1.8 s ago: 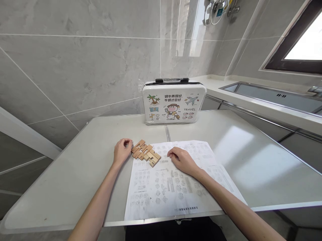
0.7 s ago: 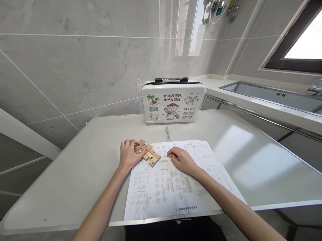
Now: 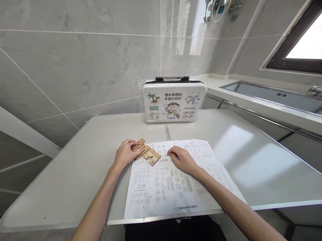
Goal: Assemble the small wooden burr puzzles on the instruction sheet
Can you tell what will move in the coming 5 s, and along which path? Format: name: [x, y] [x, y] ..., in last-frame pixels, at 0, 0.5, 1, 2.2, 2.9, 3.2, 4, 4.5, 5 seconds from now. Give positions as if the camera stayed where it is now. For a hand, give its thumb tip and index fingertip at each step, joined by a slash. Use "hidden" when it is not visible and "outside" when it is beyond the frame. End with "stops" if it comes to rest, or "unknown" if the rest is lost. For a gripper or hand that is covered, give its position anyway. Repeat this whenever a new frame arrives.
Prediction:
dark wooden burr puzzle: [140, 148] [140, 148] hidden [159, 185] [173, 168] [165, 164] [165, 164] [163, 163] [163, 151]
right hand: [173, 154]/[169, 157] [173, 154]/[169, 157] [173, 154]/[168, 157] [173, 153]/[168, 156] [176, 149]/[171, 147] [170, 152]/[167, 152] [165, 175]/[164, 163] [167, 177]/[166, 166] [168, 151]/[170, 154]

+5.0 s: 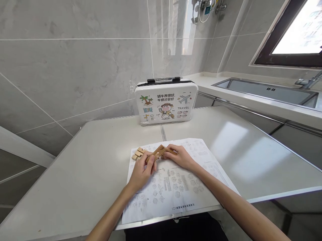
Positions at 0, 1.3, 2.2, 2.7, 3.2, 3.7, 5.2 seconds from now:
dark wooden burr puzzle: [159, 153] [168, 147] [167, 147] [160, 146] [159, 145] [157, 144] [158, 143]
left hand: [154, 156]/[156, 161] [165, 153]/[167, 157] [166, 153]/[168, 160] [161, 150]/[163, 154] [159, 149]/[161, 154] [157, 147]/[159, 153] [158, 147]/[161, 151]
right hand: [163, 153]/[166, 156] [175, 141]/[166, 138] [168, 150]/[161, 140] [166, 153]/[161, 142] [166, 154]/[161, 148] [166, 152]/[162, 146] [172, 144]/[168, 143]

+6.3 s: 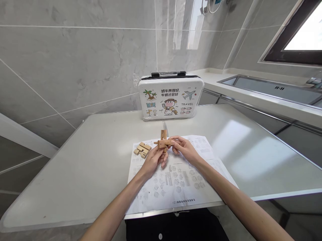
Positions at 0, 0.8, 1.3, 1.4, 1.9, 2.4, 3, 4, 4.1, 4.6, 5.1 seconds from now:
dark wooden burr puzzle: [164, 143] [167, 144] [182, 131] [188, 130] [198, 132] [200, 133] stops
light wooden burr puzzle: [142, 150] [142, 150] [142, 150] [142, 150] [142, 150] [142, 150] [142, 150] [144, 150] [144, 149] [152, 150] [163, 152]
left hand: [166, 147]/[169, 150] [171, 152]/[172, 157] [172, 153]/[174, 156] [172, 153]/[174, 156] [173, 154]/[174, 157] [173, 154]/[174, 158] [173, 154]/[175, 158] [152, 153]/[142, 141] [152, 153]/[141, 141] [158, 153]/[151, 140] [168, 161]/[163, 142]
right hand: [172, 141]/[168, 141] [172, 141]/[169, 141] [190, 128]/[189, 129] [194, 127]/[193, 128] [205, 129]/[205, 131] [207, 131]/[207, 132] [212, 128]/[213, 131] [160, 151]/[159, 153] [160, 151]/[159, 153] [163, 143]/[163, 146] [169, 142]/[168, 145]

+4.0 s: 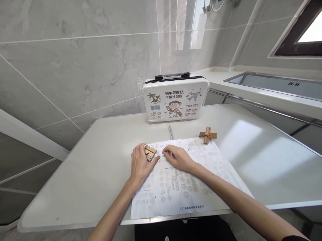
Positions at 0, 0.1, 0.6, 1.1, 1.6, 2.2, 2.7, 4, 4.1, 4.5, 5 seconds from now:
light wooden burr puzzle: [150, 153] [150, 152] [158, 153] [168, 155] [166, 153] [165, 152] [164, 152] [160, 148] [160, 148] [160, 145] [162, 146]
left hand: [158, 156]/[148, 144] [158, 156]/[147, 143] [164, 156]/[157, 143] [174, 164]/[169, 144] [167, 165]/[164, 149] [167, 162]/[164, 148] [168, 163]/[164, 147] [154, 142]/[155, 141] [155, 143]/[155, 141] [155, 143]/[154, 140] [161, 147]/[158, 146]
right hand: [166, 153]/[165, 155] [167, 153]/[165, 155] [169, 146]/[169, 148] [175, 145]/[174, 147] [171, 158]/[173, 152] [172, 147]/[168, 143] [172, 148]/[170, 144] [164, 162]/[160, 157] [164, 162]/[161, 158] [167, 152]/[165, 149] [171, 151]/[165, 148]

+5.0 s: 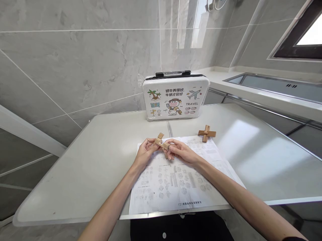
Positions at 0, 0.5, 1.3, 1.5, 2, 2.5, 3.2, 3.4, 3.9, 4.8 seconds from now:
left hand: [160, 144]/[157, 143] [163, 146]/[158, 145] [169, 151]/[161, 137] [170, 154]/[163, 139] [171, 155]/[164, 140] [171, 156]/[164, 141] [163, 144]/[153, 136] [162, 143]/[153, 136] [163, 144]/[153, 136] [167, 150]/[159, 137]
right hand: [170, 147]/[164, 145] [168, 144]/[166, 145] [168, 143]/[167, 144] [169, 142]/[168, 144] [170, 141]/[169, 145] [169, 140]/[170, 146] [164, 154]/[165, 148] [166, 151]/[165, 146] [168, 142]/[169, 142] [168, 147]/[167, 143]

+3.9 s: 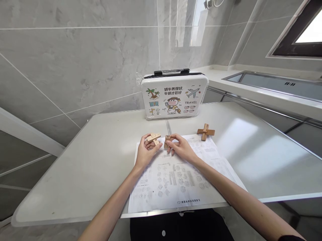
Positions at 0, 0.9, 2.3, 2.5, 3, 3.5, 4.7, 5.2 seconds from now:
light wooden burr puzzle: [155, 139] [160, 142] [162, 143] [163, 143] [162, 145] [162, 144] [189, 129] hidden
left hand: [162, 143]/[152, 135] [166, 149]/[158, 136] [167, 150]/[163, 138] [168, 151]/[163, 138] [170, 154]/[163, 139] [169, 152]/[162, 138] [163, 145]/[161, 140] [164, 145]/[162, 143]
right hand: [167, 141]/[168, 140] [167, 146]/[166, 142] [167, 144]/[165, 140] [167, 144]/[165, 140] [167, 146]/[165, 142] [168, 142]/[166, 141] [187, 127]/[187, 133] unknown

